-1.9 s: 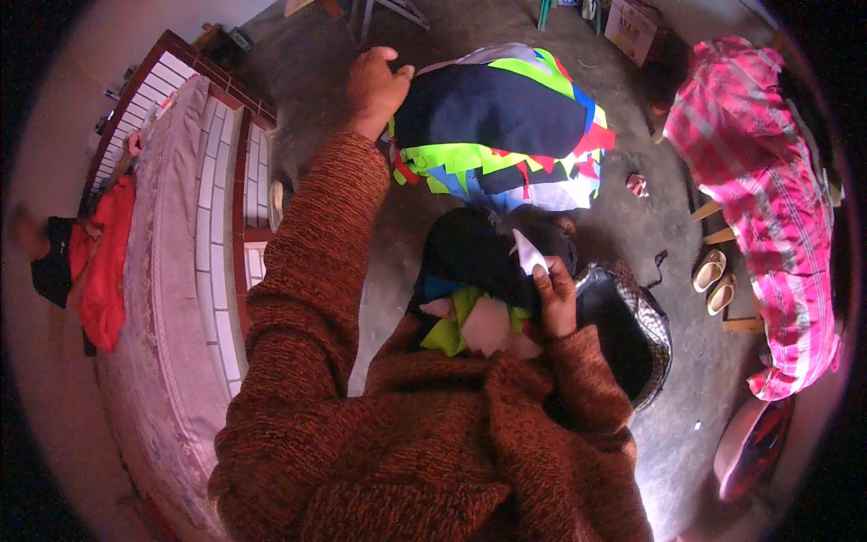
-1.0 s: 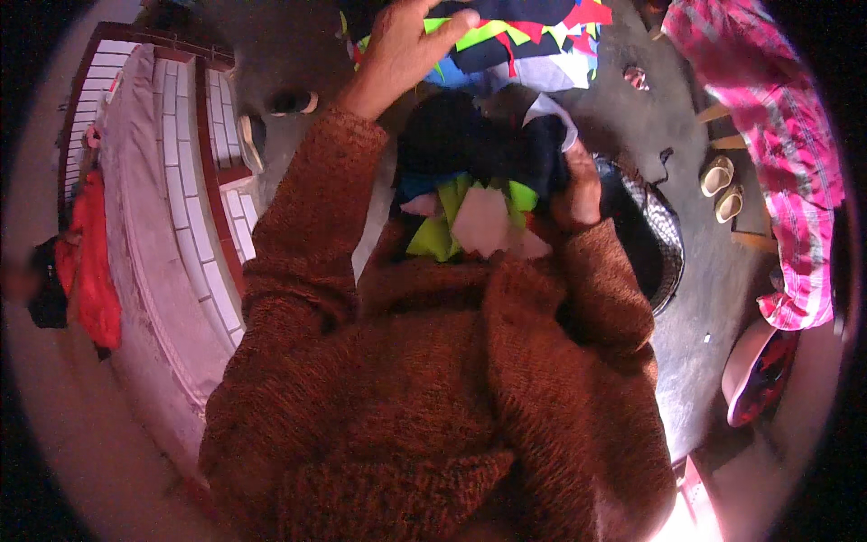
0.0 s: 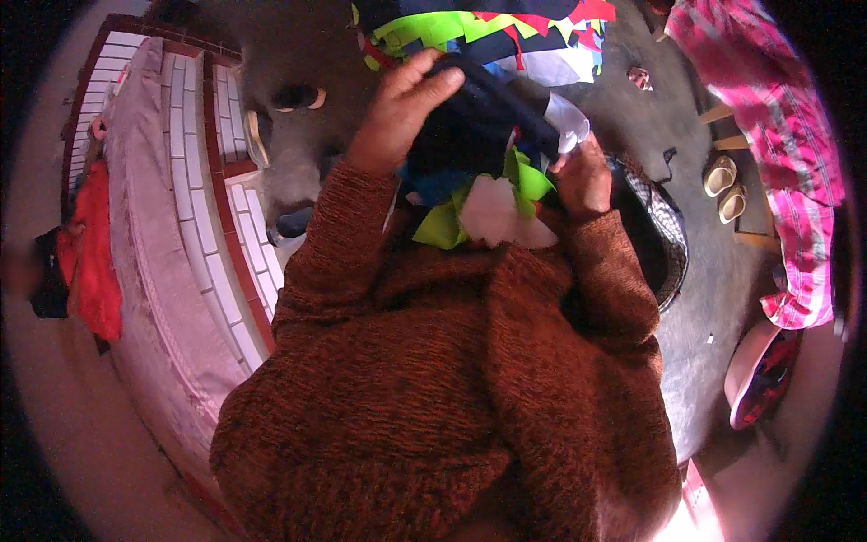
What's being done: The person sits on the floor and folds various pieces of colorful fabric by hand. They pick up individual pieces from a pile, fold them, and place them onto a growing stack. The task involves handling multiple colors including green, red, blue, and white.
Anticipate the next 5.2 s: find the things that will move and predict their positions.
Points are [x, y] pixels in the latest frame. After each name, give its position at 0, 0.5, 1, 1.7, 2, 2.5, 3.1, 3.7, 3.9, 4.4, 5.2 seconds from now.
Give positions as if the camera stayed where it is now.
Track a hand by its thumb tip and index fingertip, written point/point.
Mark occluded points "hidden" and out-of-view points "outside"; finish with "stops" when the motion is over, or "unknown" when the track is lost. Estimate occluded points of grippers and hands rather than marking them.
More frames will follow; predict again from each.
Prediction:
large navy fabric piece: [488, 106] [433, 42] outside outside [496, 12] stops
small white fabric piece: [568, 123] [558, 131] [551, 135] [549, 135] [550, 135] [550, 132] [551, 130] [548, 135] [549, 142] [563, 136] [567, 133]
neon green fabric piece: [528, 179] [528, 179] [528, 179] [528, 179] [528, 179] [528, 179] [528, 179] [528, 179] [526, 186] [505, 154] [487, 165]
left hand: [456, 73]/[466, 58] [348, 1]/outside outside outside outside outside [513, 173]/[521, 148] [505, 162]/[505, 150] [511, 184]/[515, 165] [481, 147]/[488, 126] [474, 133]/[491, 117]
right hand: [567, 139]/[561, 122] [569, 138]/[560, 125] [581, 136]/[556, 128] [570, 138]/[561, 140] [577, 135]/[557, 134] [572, 136]/[562, 139] [579, 127]/[555, 124] [582, 127]/[553, 121] [585, 129]/[556, 123] [592, 129]/[564, 118] [598, 131]/[569, 117]

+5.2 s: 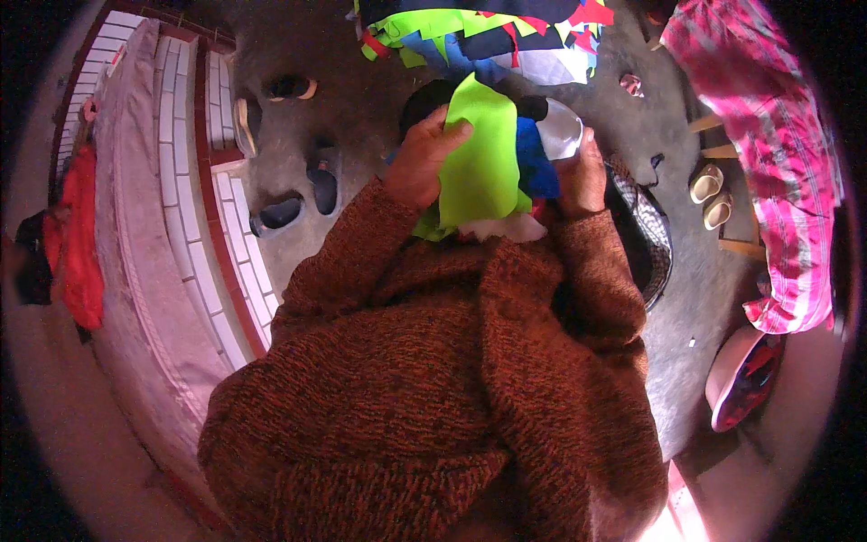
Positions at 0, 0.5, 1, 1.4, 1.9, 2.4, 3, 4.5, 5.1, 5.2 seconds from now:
small white fabric piece: [559, 130] [477, 153] [481, 151] [490, 161] [489, 175] [509, 160] [489, 147] outside outside outside
neon green fabric piece: [480, 156] [470, 189] [479, 183] [482, 189] [493, 139] [496, 183] [488, 173] outside outside outside
left hand: [469, 124]/[486, 110] [466, 129]/[484, 121] [475, 134]/[489, 120] [482, 140]/[493, 128] [485, 152]/[498, 134] [465, 133]/[475, 113] [476, 129]/[492, 113] outside outside outside
right hand: [590, 130]/[562, 115] [489, 179]/[494, 161] [508, 165]/[524, 132] [509, 164]/[524, 156] [515, 167]/[536, 122] [530, 154]/[532, 129] [548, 144]/[531, 121] [511, 156]/[503, 144] stops

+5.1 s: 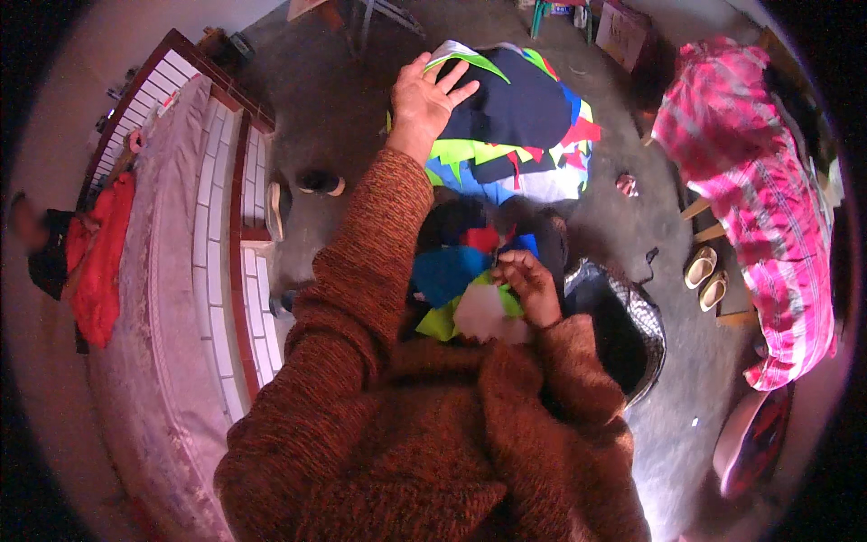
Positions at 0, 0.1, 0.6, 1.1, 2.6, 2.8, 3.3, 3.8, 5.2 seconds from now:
neon green fabric piece: [470, 60] [483, 72] hidden hidden hidden hidden hidden hidden hidden
royal blue fabric piece: [522, 247] [522, 247] [522, 247] [520, 256] [552, 248] [550, 249] [535, 244] [529, 257] [509, 262]
narrow neon green fabric piece: [499, 290] [499, 290] [499, 290] [499, 290] [496, 293] [491, 292] [489, 262] [479, 264] [462, 251]
left hand: [424, 59]/[436, 56] [436, 70]/[446, 70] [454, 117]/[466, 115] [508, 263]/[501, 247] [482, 311]/[501, 279] [484, 296]/[503, 278] [485, 247]/[489, 249] [476, 236]/[485, 247] [468, 226]/[484, 225]
right hand: [508, 271]/[502, 259] [508, 270]/[502, 259] [525, 259]/[515, 252] [555, 251]/[548, 244] [562, 248]/[557, 237] [558, 250]/[556, 238] [565, 248]/[549, 238] [550, 250]/[543, 246] [547, 221]/[540, 224]

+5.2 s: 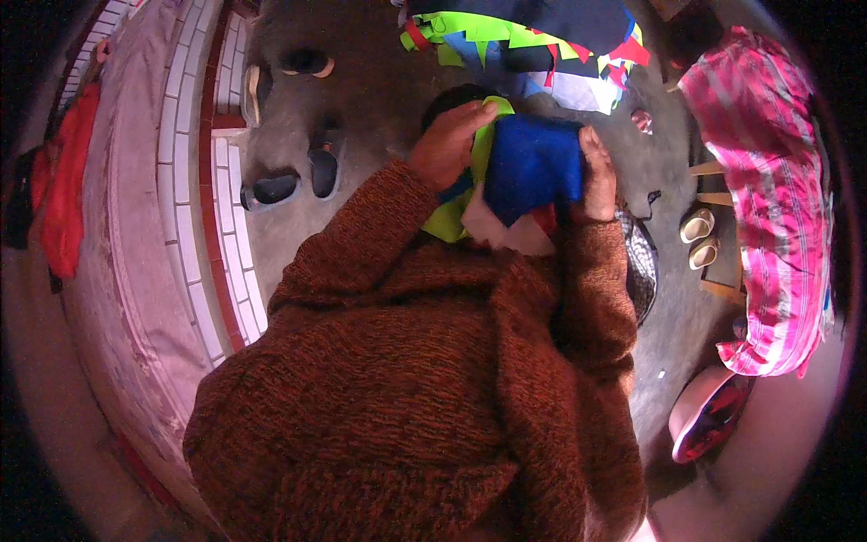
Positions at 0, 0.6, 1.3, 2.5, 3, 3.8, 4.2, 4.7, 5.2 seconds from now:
royal blue fabric piece: [532, 163] [516, 89] outside [610, 32] stops
narrow neon green fabric piece: [485, 138] [466, 85] outside [578, 32] stops
turquoise fabric piece: [458, 183] [458, 183] [458, 183] [458, 183] [467, 163] [502, 161] [565, 137] [577, 141] [570, 140]
left hand: [495, 112]/[511, 115] [477, 59]/[488, 43] outside [555, 14]/outside [478, 149]/[481, 128] [495, 152]/[498, 130] [469, 108]/[468, 83] [478, 149]/[498, 139] [467, 124]/[478, 112]
right hand: [579, 129]/[568, 130] [529, 175]/[523, 135] [496, 186]/[492, 158] [517, 167]/[508, 152] [553, 145]/[539, 140] [545, 149]/[527, 141] [609, 150]/[580, 129] [601, 153]/[582, 138] [590, 147]/[574, 137]

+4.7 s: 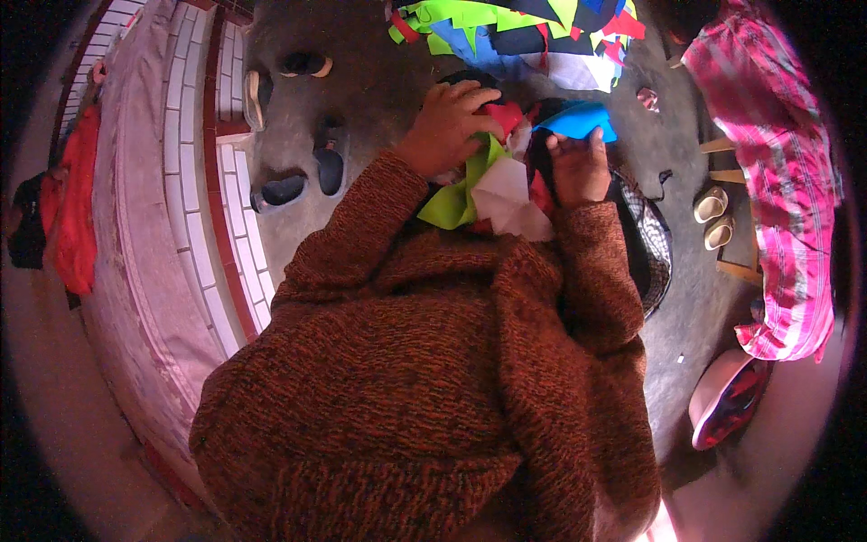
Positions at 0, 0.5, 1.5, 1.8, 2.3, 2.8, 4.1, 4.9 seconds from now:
turquoise fabric piece: [576, 122] [568, 121] [559, 118] [556, 118] [552, 121] [553, 122] [508, 118] [519, 103]
neon green fabric piece: [484, 157] [487, 134] [505, 135] [505, 135] [477, 116] [469, 108] [484, 129] [488, 118]
left hand: [475, 137]/[494, 125] [458, 113]/[469, 99] [484, 133]/[504, 101] [494, 136]/[518, 108] [451, 95]/[468, 97] [431, 82]/[462, 81] [429, 78]/[473, 83] [491, 83]/[507, 66]
right hand: [603, 132]/[583, 119] [590, 127]/[574, 118] [570, 125]/[554, 116] [570, 126]/[551, 117] [570, 128]/[552, 119] [583, 127]/[562, 115] [573, 114]/[560, 100] [594, 120]/[580, 112]

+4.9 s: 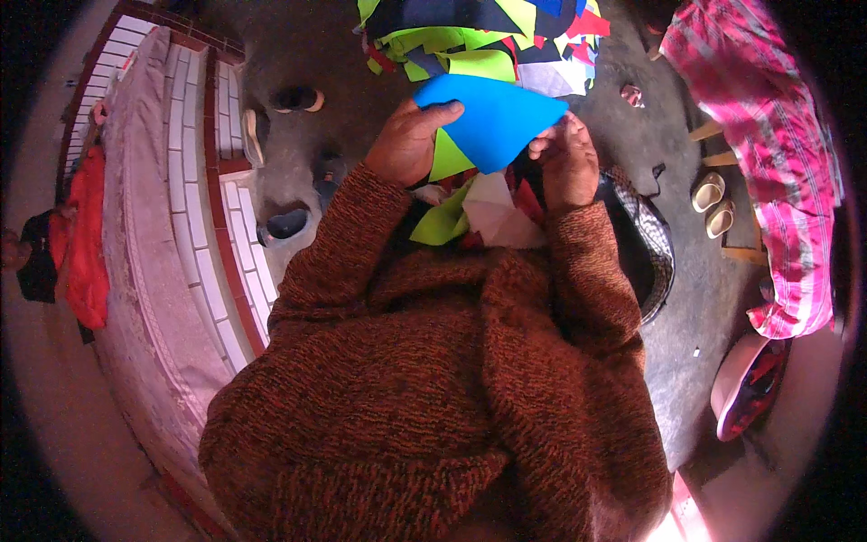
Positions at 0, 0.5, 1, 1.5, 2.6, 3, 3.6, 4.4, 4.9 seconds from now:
turquoise fabric piece: [492, 118] [489, 50] outside outside hidden hidden hidden hidden hidden
neon green fabric piece: [461, 135] [466, 67] outside outside hidden hidden hidden hidden hidden
red fabric piece: hidden [475, 146] [475, 146] [475, 146] [477, 144] [486, 129] [514, 140] [535, 147] [534, 138]
long white fabric piece: [494, 211] [494, 211] [494, 211] [494, 211] [494, 211] [494, 211] [494, 211] [487, 164] [476, 157]
left hand: [460, 102]/[475, 84] [472, 34]/[481, 11] outside outside [482, 146]/[465, 123] [471, 116]/[474, 110] [459, 113]/[457, 108] [468, 141]/[474, 132] [442, 118]/[459, 118]
right hand: [567, 123]/[554, 118] [535, 139]/[527, 131] [534, 144]/[526, 138] [530, 145]/[525, 139] [533, 137]/[525, 129] [523, 142]/[520, 126] [544, 137]/[539, 129] [562, 129]/[549, 120] [572, 129]/[544, 112]

